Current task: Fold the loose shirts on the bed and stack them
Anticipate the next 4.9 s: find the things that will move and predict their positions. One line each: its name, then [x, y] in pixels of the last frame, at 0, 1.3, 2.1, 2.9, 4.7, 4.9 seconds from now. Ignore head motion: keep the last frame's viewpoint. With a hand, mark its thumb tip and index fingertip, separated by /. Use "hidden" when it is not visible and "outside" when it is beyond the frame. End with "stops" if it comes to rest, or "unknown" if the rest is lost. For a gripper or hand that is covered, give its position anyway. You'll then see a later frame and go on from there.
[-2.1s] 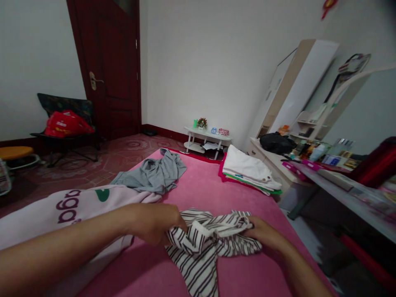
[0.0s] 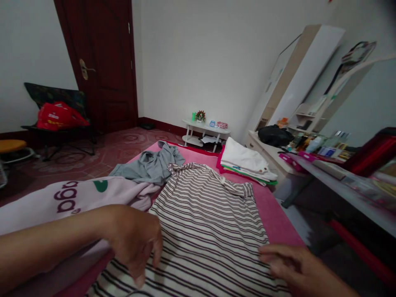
black and white striped shirt: [204, 233] [204, 209] [208, 210] [205, 226] [210, 227] [211, 223]
left hand: [140, 291]/[159, 278] [197, 173]/[197, 168] [204, 169]/[204, 162] [207, 197]/[205, 184] unknown

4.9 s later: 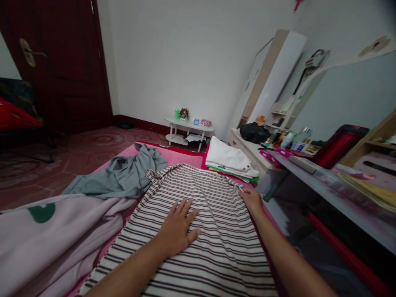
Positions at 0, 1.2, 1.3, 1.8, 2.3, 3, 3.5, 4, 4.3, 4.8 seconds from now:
black and white striped shirt: [197, 231] [195, 229] [195, 228] [192, 228] [188, 230] [185, 232] [188, 230] [185, 236] [187, 252] [185, 264]
right hand: [237, 192]/[238, 194] [257, 192]/[260, 185] [250, 191]/[252, 184] [224, 189]/[228, 183] [204, 195]/[204, 184] [195, 199]/[195, 190] [196, 199]/[195, 190] [196, 199]/[195, 190] [199, 196]/[199, 190] [190, 201]/[192, 186]

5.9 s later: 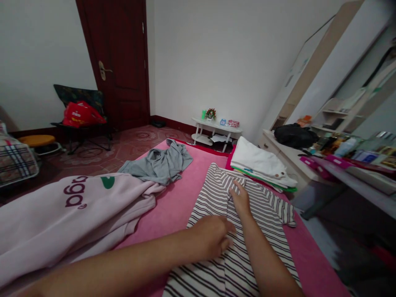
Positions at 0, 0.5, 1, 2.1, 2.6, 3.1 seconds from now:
black and white striped shirt: [235, 231] [227, 217] [227, 217] [227, 217] [237, 251] [236, 236]
left hand: [230, 248]/[237, 241] [227, 224]/[224, 203] [225, 222]/[220, 201] outside/[226, 261] [234, 275]/[229, 275] [234, 240]/[235, 232]
right hand: [231, 188]/[233, 180] [226, 185]/[226, 175] [218, 178]/[222, 172] outside outside outside/[266, 295]

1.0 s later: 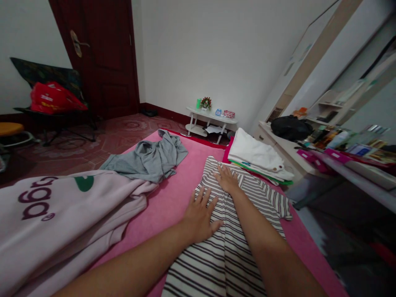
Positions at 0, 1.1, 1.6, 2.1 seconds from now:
black and white striped shirt: [229, 227] [229, 227] [243, 260] [244, 247]
left hand: [226, 221]/[219, 197] outside/[228, 267] [237, 283]/[231, 281] [238, 245]/[237, 233]
right hand: [216, 172]/[219, 165] outside outside outside

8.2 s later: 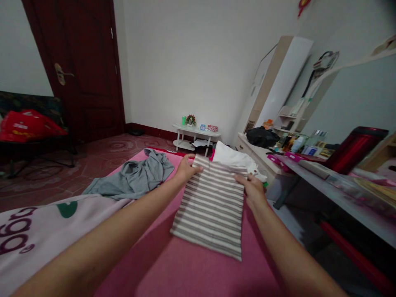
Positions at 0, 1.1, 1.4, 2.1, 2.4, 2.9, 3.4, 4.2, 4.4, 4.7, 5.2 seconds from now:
black and white striped shirt: [212, 208] [208, 210] [207, 213] [207, 213] [208, 213] [213, 206] [217, 211] [234, 152] [236, 155] [239, 156] [233, 157]
left hand: [205, 169]/[197, 157] [203, 214]/[208, 218] [210, 204]/[206, 190] [197, 203]/[188, 191] [192, 208]/[184, 190] [226, 238]/[229, 223] [208, 205]/[211, 206] [202, 202]/[207, 205] [203, 204]/[209, 207] stops
right hand: [236, 174]/[236, 173] [210, 222]/[205, 225] [213, 204]/[213, 195] [222, 207]/[226, 200] [226, 206]/[235, 199] [216, 199]/[218, 194] [219, 208]/[217, 205] [248, 155]/[241, 147] [230, 162]/[229, 150] [229, 149]/[227, 147] [243, 174]/[247, 162]

